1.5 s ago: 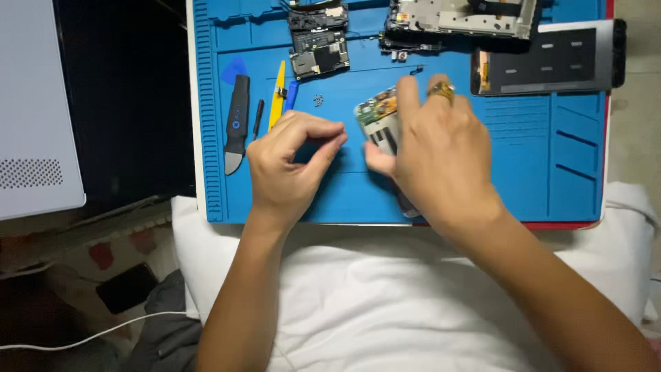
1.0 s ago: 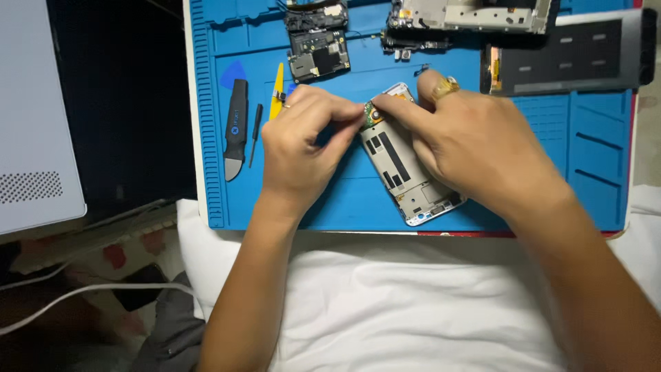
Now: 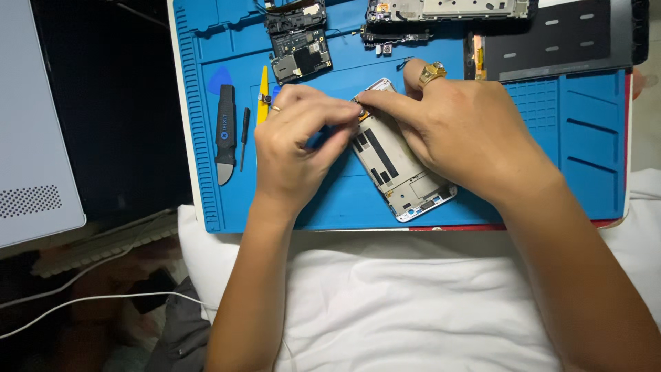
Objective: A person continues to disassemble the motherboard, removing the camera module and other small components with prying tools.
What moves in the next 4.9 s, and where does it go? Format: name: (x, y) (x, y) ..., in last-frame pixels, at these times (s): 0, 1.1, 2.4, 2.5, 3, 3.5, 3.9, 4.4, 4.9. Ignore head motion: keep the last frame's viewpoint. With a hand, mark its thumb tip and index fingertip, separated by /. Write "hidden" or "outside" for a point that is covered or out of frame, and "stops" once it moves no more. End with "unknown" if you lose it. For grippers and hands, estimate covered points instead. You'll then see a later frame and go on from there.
white phone frame with orange flex cable: (401, 151) (394, 134) (400, 146) (400, 146) (401, 142) (410, 129) (416, 132) (420, 133) (436, 143)
small silver screwdriver bit: hidden hidden hidden hidden hidden (340, 156) (340, 163) (336, 168) (335, 175)
left hand: (356, 118)/(354, 114) (354, 110)/(360, 95) (345, 137)/(356, 130) (346, 137)/(356, 129) (326, 128)/(325, 123) (338, 154)/(321, 160) (334, 159)/(325, 169) (303, 165)/(319, 180) (303, 177)/(320, 192)
right hand: (393, 110)/(372, 103) (383, 186)/(391, 87) (395, 181)/(393, 120) (393, 181)/(393, 119) (400, 178)/(397, 119) (382, 168)/(368, 136) (394, 154)/(357, 141) (416, 159)/(376, 126) (407, 189)/(367, 156)

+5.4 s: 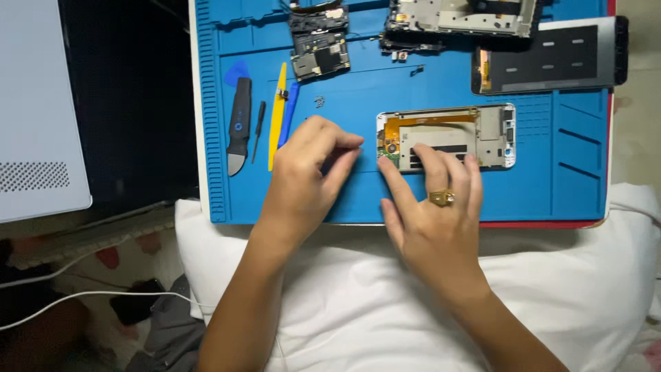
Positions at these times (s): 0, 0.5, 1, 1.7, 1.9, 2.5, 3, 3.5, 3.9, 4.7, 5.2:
left hand: (355, 148)/(358, 143) (362, 155)/(376, 140) (363, 149)/(366, 137) (397, 153)/(394, 150) (396, 153)/(394, 149) (405, 165)/(400, 156) (411, 144)/(412, 155) (404, 140)/(407, 143) (390, 156)/(390, 154) (396, 154)/(394, 150) (401, 161)/(395, 157)
right hand: (386, 194)/(383, 162) (385, 194)/(382, 161) (387, 195)/(382, 164) (379, 197)/(386, 165) (382, 194)/(386, 164) (381, 198)/(388, 169) (386, 191)/(390, 176) (383, 198)/(384, 172) (385, 191)/(385, 162) (386, 194)/(386, 162) (386, 196)/(386, 169)

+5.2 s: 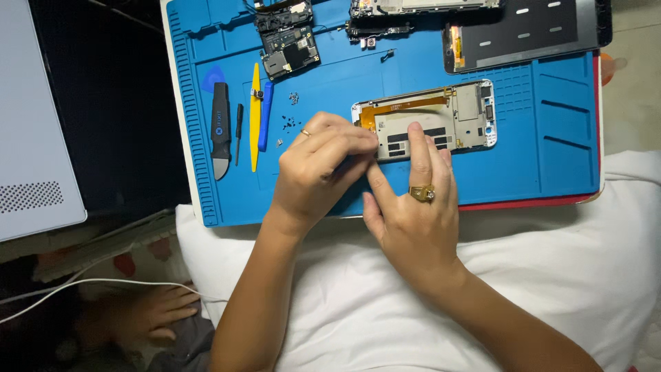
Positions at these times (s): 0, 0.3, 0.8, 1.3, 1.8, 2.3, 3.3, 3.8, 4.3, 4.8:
white phone frame with orange flex cable: (424, 121) (424, 121) (424, 121) (424, 121) (424, 121) (424, 121) (414, 126) (410, 126) (414, 125) (414, 133)
left hand: (377, 151)/(370, 147) (380, 150)/(372, 148) (376, 146)/(372, 148) (380, 146)/(378, 141) (375, 139)/(375, 141) (378, 142)/(382, 137) (255, 120)/(243, 116) (220, 112)/(208, 108) (273, 128)/(273, 131) (268, 121)/(268, 118)
right hand: (372, 186)/(368, 159) (372, 186)/(366, 155) (372, 186)/(368, 159) (371, 187)/(366, 155) (371, 185)/(367, 157) (371, 187)/(367, 156) (377, 165)/(368, 142) (396, 116)/(401, 101) (383, 158)/(389, 102) (375, 168)/(374, 120)

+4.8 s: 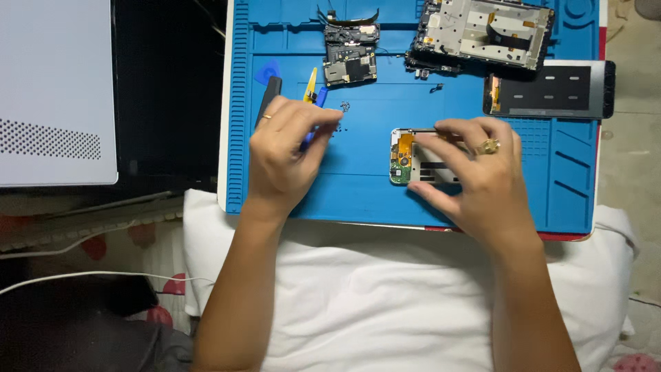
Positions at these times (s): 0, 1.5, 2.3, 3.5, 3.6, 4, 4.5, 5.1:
thin black antenna cable: hidden outside hidden hidden hidden (461, 151) (428, 135) (448, 131)
left hand: (331, 121)/(337, 118) (356, 165)/(352, 155) (332, 41)/(330, 27) (353, 19)/(350, 12) outside (434, 154)/(429, 148) (401, 161)/(402, 165) (411, 143)/(408, 134)
right hand: (409, 183)/(420, 140) (444, 148)/(457, 120) (474, 142)/(468, 123) (499, 136)/(487, 126) (506, 138)/(495, 124) (448, 154)/(454, 120) (463, 107)/(457, 121) (459, 152)/(478, 141)

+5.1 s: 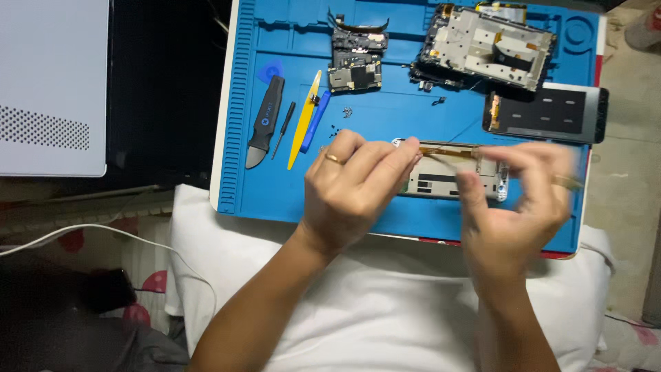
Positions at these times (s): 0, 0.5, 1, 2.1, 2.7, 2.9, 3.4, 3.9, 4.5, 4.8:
thin black antenna cable: (454, 143) (504, 149) (498, 151) (473, 183) (455, 164) (457, 161) (468, 134) (469, 135) (447, 169) (445, 166)
left hand: (417, 152)/(415, 143) (415, 165)/(421, 146) (399, 190)/(397, 186) (437, 201)/(439, 172) (413, 177)/(410, 184) (414, 184)/(407, 193) (397, 164)/(409, 176) (424, 204)/(427, 167) (420, 177)/(418, 181) (422, 181)/(420, 188)
right hand: (463, 164)/(480, 154) (452, 159)/(450, 167) (449, 168)/(443, 174) (479, 198)/(472, 226) (481, 160)/(469, 160) (432, 187)/(428, 161) (466, 158)/(457, 170) (459, 160)/(451, 172) (465, 161)/(456, 165) (440, 172)/(441, 176)

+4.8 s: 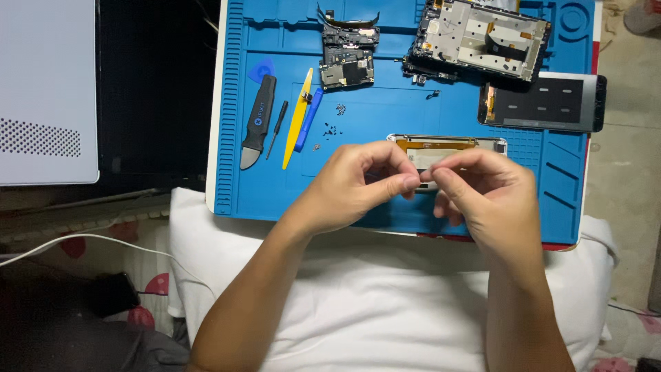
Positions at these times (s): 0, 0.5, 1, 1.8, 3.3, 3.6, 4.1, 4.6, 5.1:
black iFixit pry knife: (258, 121) (258, 121) (263, 112) (241, 71) (348, 145) (353, 149) (351, 147) stops
thin black antenna cable: (439, 162) (444, 159) (427, 157) (424, 154) stops
left hand: (416, 178)/(415, 185) (421, 185)/(414, 189) (254, 108)/(243, 104) (237, 85)/(232, 71) (376, 156)/(358, 144) (380, 158)/(380, 152) (379, 156)/(381, 147) (380, 156)/(377, 148) (376, 154)/(365, 148)
right hand: (436, 169)/(436, 172) (433, 165)/(436, 176) (421, 168)/(423, 175) (417, 167)/(421, 175) (418, 156)/(421, 173) stops

